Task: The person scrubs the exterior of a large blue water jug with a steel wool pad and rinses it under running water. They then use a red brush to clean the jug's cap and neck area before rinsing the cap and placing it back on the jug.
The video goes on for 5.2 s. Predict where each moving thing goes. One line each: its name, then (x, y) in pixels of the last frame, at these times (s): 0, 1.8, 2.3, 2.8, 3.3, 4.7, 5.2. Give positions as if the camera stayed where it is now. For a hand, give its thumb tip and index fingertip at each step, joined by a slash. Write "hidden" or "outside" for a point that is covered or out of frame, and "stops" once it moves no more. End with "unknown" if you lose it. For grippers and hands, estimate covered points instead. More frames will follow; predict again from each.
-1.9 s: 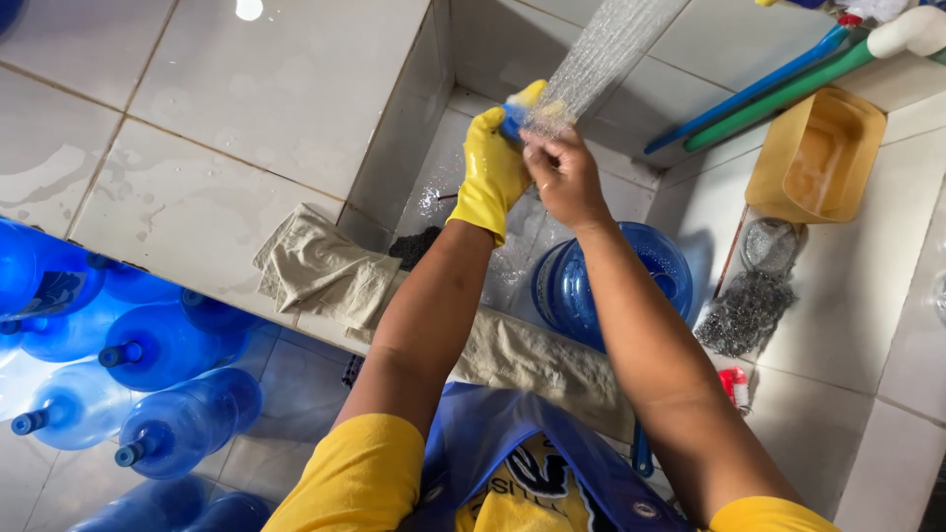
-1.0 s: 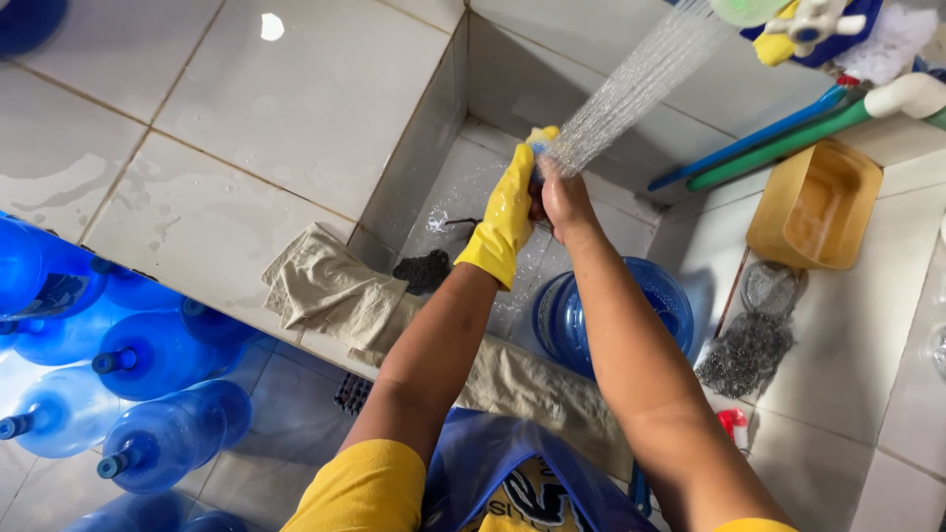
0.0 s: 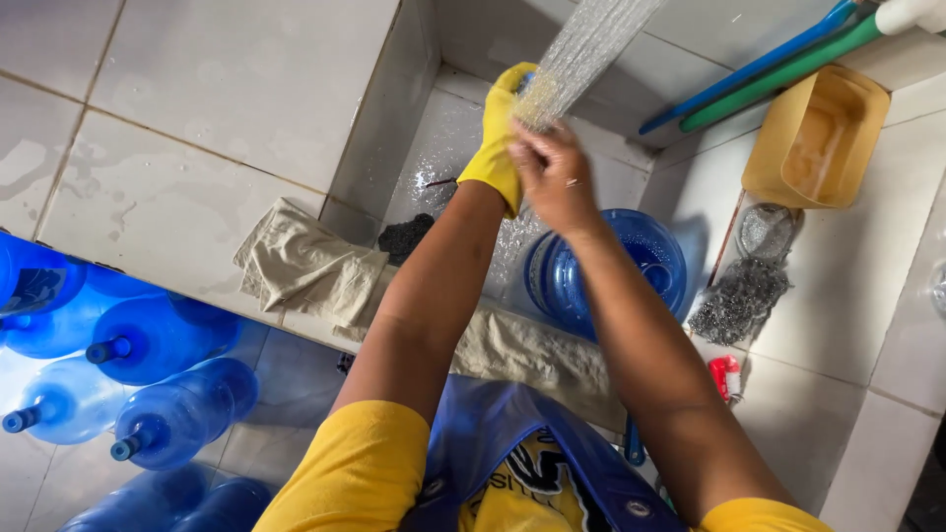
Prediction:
small blue jug cap: (526, 84) (494, 162) (511, 191) (555, 16) hidden hidden hidden
large blue water jug: (609, 275) (609, 275) (609, 275) (609, 275) (609, 275) (619, 279) (572, 264)
long blue-handled bottle brush: (766, 68) (766, 68) (766, 68) (766, 68) (766, 68) (884, 422) outside
left hand: (535, 96)/(537, 73) (476, 143)/(512, 130) (445, 168)/(491, 206) (437, 244)/(417, 240) (423, 229)/(409, 245) (673, 263)/(666, 227) (603, 276)/(566, 247)

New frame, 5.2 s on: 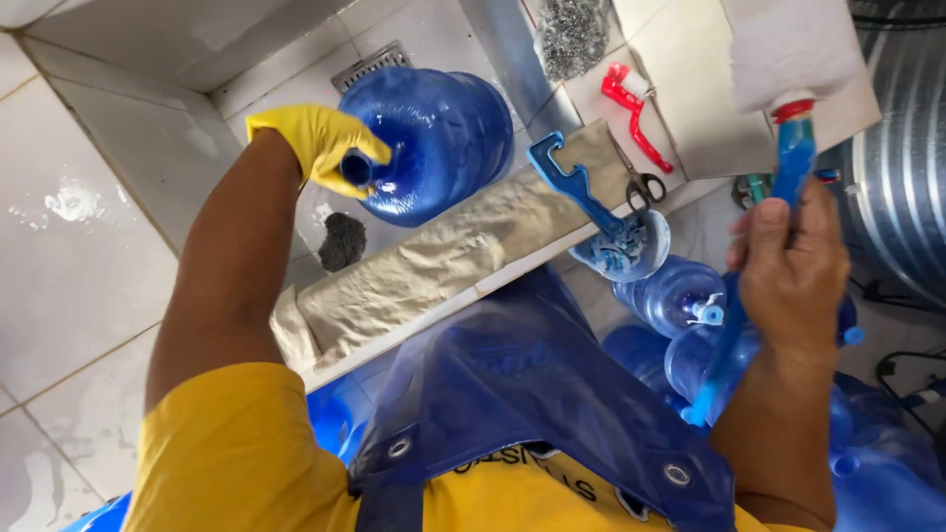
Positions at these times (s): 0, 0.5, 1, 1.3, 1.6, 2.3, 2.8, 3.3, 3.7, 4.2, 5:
large blue water jug: (426, 143) (416, 117) (431, 118) (435, 126) (433, 123) (427, 119) (416, 83) (411, 75) (408, 76) (392, 74) (367, 59)
long blue-handled bottle brush: (772, 229) (526, 212) (463, 193) (459, 169) (452, 167) (460, 179) (459, 195) (443, 182) (432, 175) (420, 177) (412, 166)
left hand: (388, 146)/(361, 151) (428, 145)/(444, 164) (441, 110)/(469, 126) (455, 119)/(473, 141) (458, 126)/(482, 141) (460, 143)/(479, 162) (479, 146)/(475, 151) (465, 145)/(463, 150) (450, 125)/(455, 120) (443, 116)/(449, 113) (420, 116)/(418, 124)
right hand: (773, 195)/(761, 201) (540, 228)/(554, 221) (482, 210)/(526, 219) (472, 183)/(521, 191) (461, 171)/(494, 191) (495, 195)/(501, 175) (487, 221)/(508, 230) (471, 211)/(491, 217) (470, 194)/(466, 212) (472, 213)/(465, 233) (463, 213)/(480, 200)

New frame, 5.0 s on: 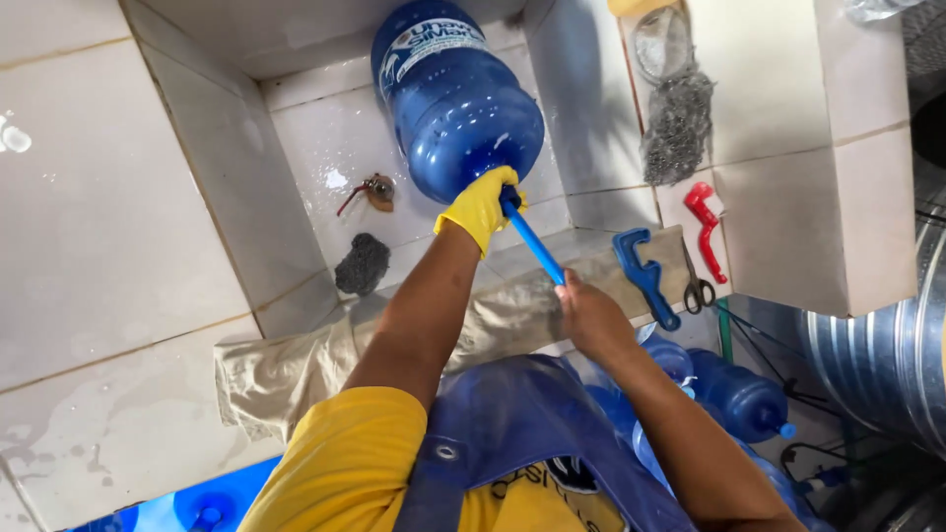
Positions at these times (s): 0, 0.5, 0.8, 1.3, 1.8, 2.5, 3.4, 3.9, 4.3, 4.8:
large blue water jug: (457, 103) (464, 110) (460, 107) (471, 104) (466, 105) (473, 108) (486, 107) (492, 102) (490, 106) (483, 113)
long blue-handled bottle brush: (529, 236) (530, 247) (533, 245) (535, 246) (536, 256) (542, 258) (557, 268) stops
left hand: (518, 179)/(507, 184) (527, 190)/(517, 196) (526, 172)/(518, 176) (535, 173)/(525, 178) (528, 174)/(520, 178) (533, 175)/(519, 181) (534, 164)/(533, 168) (538, 164)/(533, 167) (534, 156)/(531, 160) (543, 162)/(538, 162)
right hand: (561, 289)/(566, 276) (556, 300)/(560, 288) (564, 299)/(553, 290) (566, 300)/(565, 283) (570, 319)/(563, 298) (579, 321)/(574, 298) (596, 356)/(590, 326) (593, 349)/(592, 319) (601, 344)/(591, 315) (597, 354)/(587, 336)

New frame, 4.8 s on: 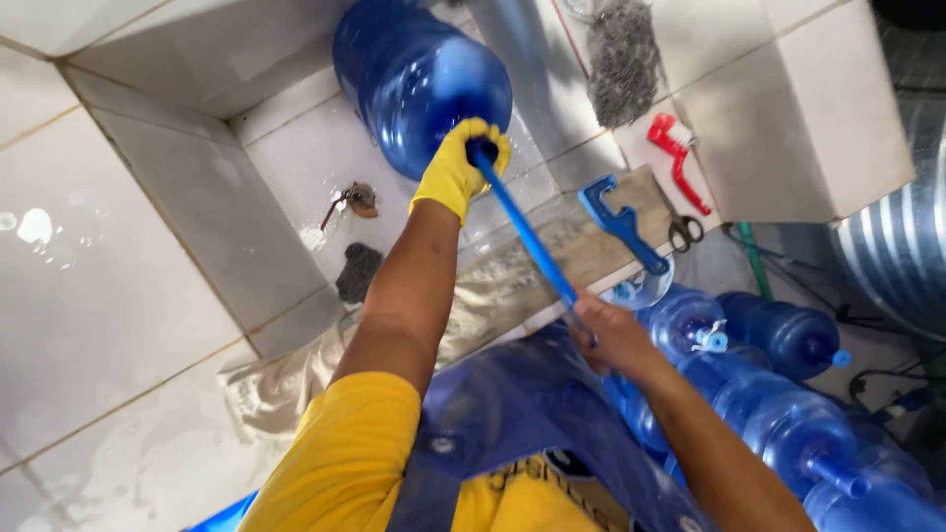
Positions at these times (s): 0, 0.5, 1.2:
large blue water jug: (423, 89) (441, 123) (399, 140)
long blue-handled bottle brush: (522, 226) (564, 238) (607, 2)
left hand: (494, 124)/(491, 126) (513, 119)/(522, 130) (453, 188)/(442, 189)
right hand: (574, 306)/(564, 290) (554, 261)/(560, 264) (594, 49)/(595, 37)

